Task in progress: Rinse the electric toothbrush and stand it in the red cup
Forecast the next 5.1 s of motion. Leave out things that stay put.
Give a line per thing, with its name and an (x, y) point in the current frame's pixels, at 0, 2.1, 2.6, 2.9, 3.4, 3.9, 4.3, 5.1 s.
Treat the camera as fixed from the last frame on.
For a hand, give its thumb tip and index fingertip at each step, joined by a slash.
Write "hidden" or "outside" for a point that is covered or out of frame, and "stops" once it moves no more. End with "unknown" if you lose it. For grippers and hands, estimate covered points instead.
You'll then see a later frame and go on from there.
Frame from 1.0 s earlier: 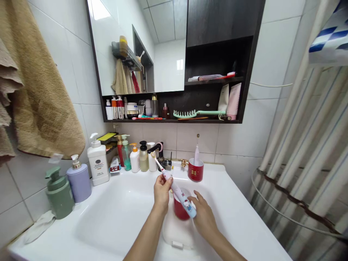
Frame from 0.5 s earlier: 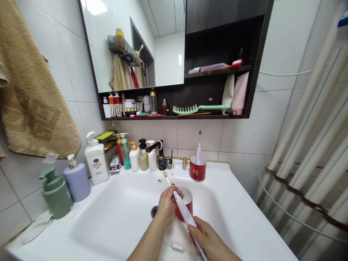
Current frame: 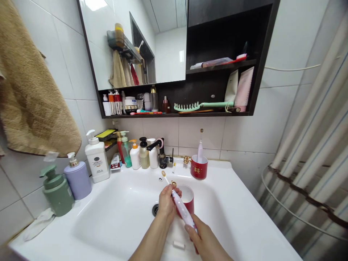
pink and blue electric toothbrush: (184, 213) (191, 208) (186, 214) (186, 214) (186, 213) (187, 213) stops
white toothbrush head: (166, 178) (180, 169) stops
white toothbrush head: (174, 167) (165, 167) (167, 175) (170, 173) (170, 172) (168, 174) (170, 174) (173, 172)
left hand: (174, 184)/(174, 187) (171, 174)/(169, 176) (173, 179)/(171, 182) (174, 179)/(173, 181) (175, 180)/(173, 182) (176, 180)/(174, 185) (177, 178)/(179, 187) (179, 179)/(182, 185)
right hand: (185, 223)/(186, 228) (190, 217)/(187, 218) (186, 223)/(186, 231) (188, 221)/(186, 229) (188, 225)/(185, 223) (187, 223)/(184, 228) (186, 222)/(185, 227) (187, 220)/(184, 219)

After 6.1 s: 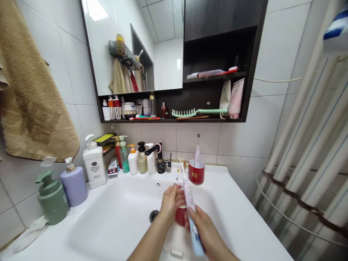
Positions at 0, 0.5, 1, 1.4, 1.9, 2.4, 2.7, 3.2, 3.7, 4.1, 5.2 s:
pink and blue electric toothbrush: (191, 210) (182, 187) (185, 192) (214, 173) (218, 165) (216, 163) (214, 159) (214, 159) (214, 159) (214, 159) hidden
red cup with gold handle: (182, 213) (183, 214) (189, 214) (226, 195) (220, 179) (218, 177) (218, 177) (218, 177) (218, 177) (218, 177) hidden
white toothbrush head: (182, 167) (181, 161) (181, 162) (207, 148) (216, 142) (214, 141) (212, 141) (212, 141) (212, 141) (212, 141) hidden
left hand: (178, 183)/(181, 187) (182, 213)/(186, 209) (185, 212)/(190, 209) (222, 195)/(223, 194) (210, 169)/(213, 164) (198, 170)/(200, 171) (199, 171)/(201, 172) (193, 167)/(195, 170) (194, 173)/(191, 164) (216, 186)/(200, 160) (181, 201)/(185, 216)
right hand: (188, 204)/(185, 212) (179, 186)/(180, 192) (190, 192)/(189, 187) (232, 186)/(224, 175) (229, 172)/(223, 165) (227, 170)/(221, 165) (204, 156)/(206, 153) (198, 152)/(198, 150) (207, 165)/(208, 155) (217, 183)/(220, 164) unknown

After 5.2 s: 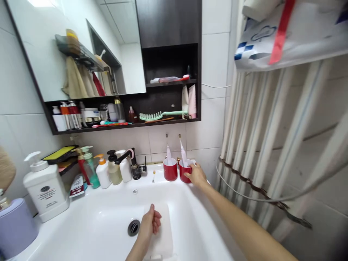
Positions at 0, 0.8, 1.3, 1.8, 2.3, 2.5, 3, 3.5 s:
pink and blue electric toothbrush: hidden (158, 199) (151, 197) (149, 206) (164, 231) (158, 222) (155, 223) (152, 225)
red cup with gold handle: hidden (157, 224) (149, 224) stops
white toothbrush head: hidden (154, 172) (145, 174) (127, 170) (147, 185) (133, 188) (132, 190) (130, 193)
left hand: (153, 204)/(159, 218) (152, 207)/(149, 194) (145, 203)/(145, 195) (135, 195)/(135, 191) (148, 196)/(151, 195) (141, 195)/(142, 195) (138, 197)/(138, 197) (136, 198)/(135, 199)

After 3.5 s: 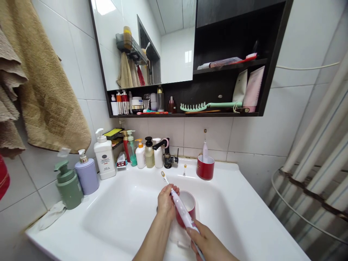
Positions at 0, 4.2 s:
pink and blue electric toothbrush: (184, 215) (193, 211)
white toothbrush head: (185, 169) (175, 175)
white toothbrush head: (165, 178) (182, 168)
left hand: (172, 185)/(172, 186) (183, 180)/(183, 186)
right hand: (188, 225)/(187, 231) (196, 222)/(197, 235)

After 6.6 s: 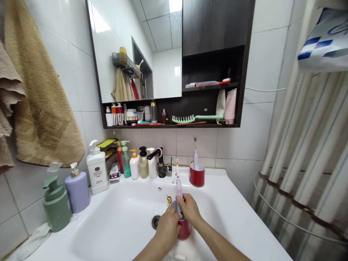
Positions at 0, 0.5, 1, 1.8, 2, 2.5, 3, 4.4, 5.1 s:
pink and blue electric toothbrush: (180, 198) (205, 192) (220, 167) stops
red cup with gold handle: (183, 225) (211, 218) (223, 186) (217, 181) stops
pink and blue electric toothbrush: (196, 160) (196, 160) (196, 160) (191, 191) (191, 187) (195, 219) (186, 219) (191, 217) (190, 218)
red cup with gold handle: (197, 175) (197, 175) (197, 175) (191, 213) (187, 219) (186, 216) stops
white toothbrush head: (177, 167) (204, 163) (220, 148) stops
white toothbrush head: (195, 144) (195, 144) (195, 144) (192, 167) (195, 162) (177, 184) (168, 186) (172, 178) (184, 179)
left hand: (178, 227)/(183, 225) (205, 218)/(213, 215) (221, 183)/(226, 182) (190, 214)/(192, 212) (186, 221)/(189, 220) (183, 190)/(186, 193) (174, 191)/(175, 194) (174, 182)/(174, 185) (176, 180)/(176, 180)
right hand: (178, 196)/(178, 202) (203, 188)/(200, 195) (217, 167)/(216, 166) (189, 190)/(188, 192) (189, 185)/(189, 188) (192, 218)/(189, 220) (186, 224)/(183, 231) (193, 225)/(188, 223) unknown

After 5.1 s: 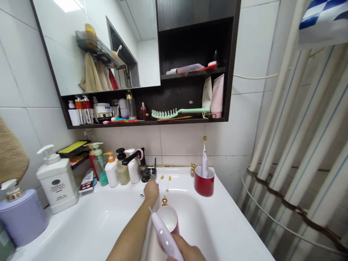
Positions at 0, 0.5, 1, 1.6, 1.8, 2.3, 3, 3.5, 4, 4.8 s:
pink and blue electric toothbrush: (168, 240) (167, 241) (163, 248) (164, 248) (164, 247) (164, 246) (165, 246) (166, 247) (167, 247) (166, 207)
red cup with gold handle: (168, 224) (168, 224) (168, 224) (168, 224) (168, 224) (168, 224) (168, 224) (168, 224) (168, 224) (169, 235)
white toothbrush head: (150, 187) (145, 189) (141, 200) (142, 199) (143, 199) (143, 198) (146, 199) (149, 199) (148, 198) (166, 174)
left hand: (159, 185)/(158, 186) (151, 196)/(149, 200) (150, 202)/(151, 205) (150, 204)/(150, 209) (152, 204)/(152, 210) (153, 204)/(154, 210) (157, 206)/(158, 211) (159, 206)/(159, 213) (158, 206)/(160, 212) (162, 242)/(169, 239)

